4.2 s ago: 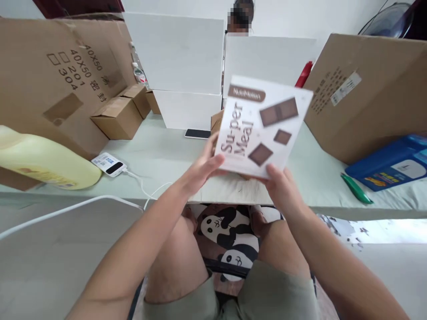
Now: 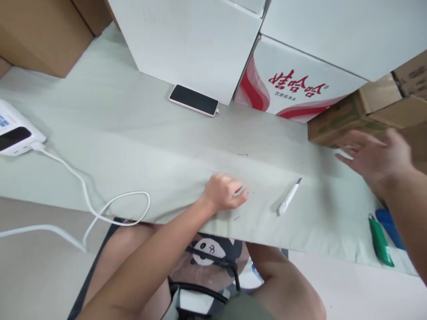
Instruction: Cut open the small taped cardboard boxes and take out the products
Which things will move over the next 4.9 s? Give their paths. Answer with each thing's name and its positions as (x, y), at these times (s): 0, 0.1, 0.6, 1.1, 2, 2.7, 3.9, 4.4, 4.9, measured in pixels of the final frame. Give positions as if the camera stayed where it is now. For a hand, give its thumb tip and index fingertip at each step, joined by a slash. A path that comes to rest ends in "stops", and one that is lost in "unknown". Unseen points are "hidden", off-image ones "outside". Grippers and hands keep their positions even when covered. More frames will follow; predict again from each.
small taped cardboard box: (43, 34) (43, 34) (43, 34) (41, 26) (233, 198) (234, 182) (248, 184) (262, 187) (260, 191)
white utility knife: (289, 196) (289, 196) (289, 196) (289, 196) (289, 196) (289, 196) hidden hidden (332, 296)
left hand: (246, 190)/(233, 197) (246, 194)/(232, 200) (218, 202)/(215, 204) (187, 204)/(195, 201) (144, 189)/(159, 166) (222, 165)/(224, 166) (216, 205)/(210, 182) (214, 220)/(214, 196) (217, 223)/(217, 198)
right hand: (381, 129)/(344, 138) (340, 142)/(320, 151) (223, 171)/(229, 168) outside unknown

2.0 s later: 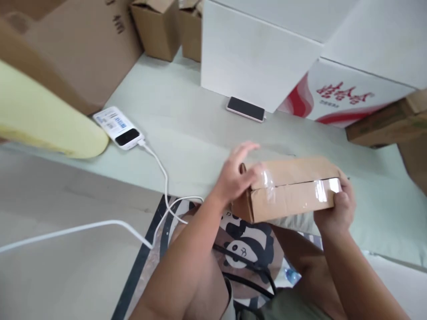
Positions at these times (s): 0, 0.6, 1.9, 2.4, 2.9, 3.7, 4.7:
small taped cardboard box: (290, 188) (285, 179) (299, 181) (318, 182) (316, 185) (313, 186) (310, 186)
white utility knife: (336, 197) (336, 197) hidden hidden outside (386, 229) (391, 228)
left hand: (260, 164)/(256, 151) (307, 151)/(301, 154) (310, 181)/(298, 165) (306, 194)/(304, 175) (311, 196)/(304, 177) (305, 195)/(302, 177) (300, 195)/(299, 177)

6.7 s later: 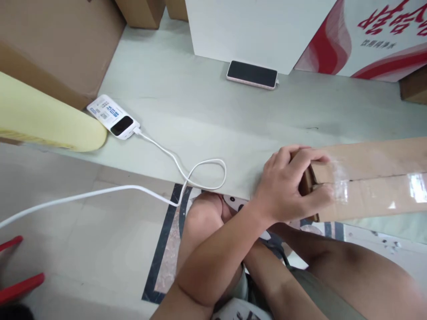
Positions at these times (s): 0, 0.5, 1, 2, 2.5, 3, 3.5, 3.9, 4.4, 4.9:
small taped cardboard box: (374, 180) (386, 186) (381, 184) outside (398, 216) outside outside (413, 212) (416, 213) (411, 207)
pink product box: hidden hidden (339, 171) (339, 171) (333, 182) (362, 187) (408, 195) (342, 178) (354, 184) (355, 180)
left hand: (330, 188)/(328, 166) (309, 183)/(320, 163) (330, 163)/(291, 168) (423, 216)/(359, 209) (368, 246)/(319, 190) unknown

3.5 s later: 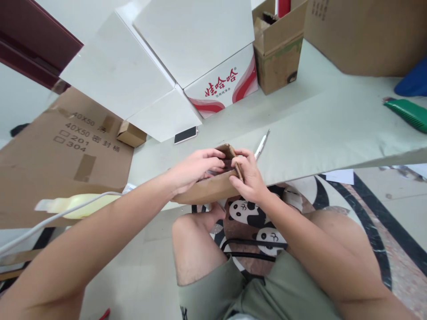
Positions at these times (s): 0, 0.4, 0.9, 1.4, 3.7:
small taped cardboard box: (207, 180) (205, 177) (204, 177) (206, 175) (196, 173)
pink product box: (220, 167) (209, 171) (218, 171) (215, 169) (211, 168)
left hand: (222, 163)/(220, 163) (206, 174)/(199, 178) (213, 170)/(212, 177) (205, 163)/(205, 160) (217, 167)/(210, 172)
right hand: (229, 177)/(230, 167) (231, 175)/(234, 166) (226, 179)/(228, 168) (221, 183)/(226, 167) (216, 189)/(219, 169)

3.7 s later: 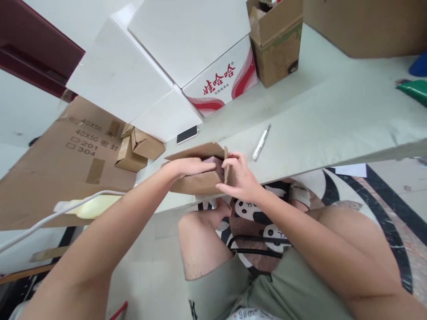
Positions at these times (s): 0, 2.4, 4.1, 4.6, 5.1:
small taped cardboard box: (197, 172) (221, 136) stops
pink product box: (212, 165) (193, 188) (227, 28) (284, 99) (260, 83)
left hand: (217, 165)/(212, 170) (170, 190)/(180, 176) (156, 116)/(171, 118) (230, 180)/(222, 191) (252, 190)/(248, 196)
right hand: (217, 187)/(219, 166) (199, 207)/(199, 175) (248, 64)/(247, 40) (304, 90)/(312, 93) (278, 73)/(284, 76)

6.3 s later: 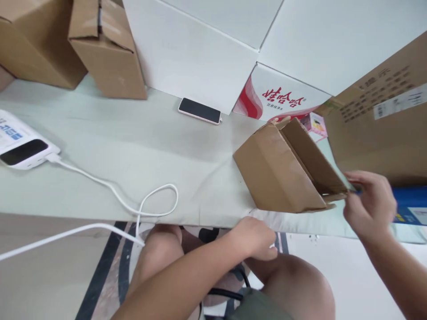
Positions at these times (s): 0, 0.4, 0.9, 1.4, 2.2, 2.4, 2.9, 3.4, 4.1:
small taped cardboard box: (288, 167) (288, 165) (348, 162) (334, 152) (331, 125) (327, 125) (302, 137) stops
small taped cardboard box: (108, 49) (108, 49) (108, 49) (108, 49) (108, 49) (108, 49) (108, 49) (108, 49) (252, 169)
left hand: (275, 249)/(263, 246) (267, 244)/(261, 240) (263, 243)/(259, 240) (268, 239)/(259, 240) (267, 230)/(258, 233) (262, 231)/(256, 233) (251, 232)/(250, 230) (242, 225)/(244, 223) (215, 213)/(215, 212)
right hand: (336, 185)/(334, 176) (310, 200)/(319, 204) (362, 189)/(372, 198) (339, 174)/(346, 179) (329, 143)/(333, 139) (331, 139)/(348, 123) (205, 129)/(196, 113) (123, 103)/(112, 72) (293, 180)/(281, 156)

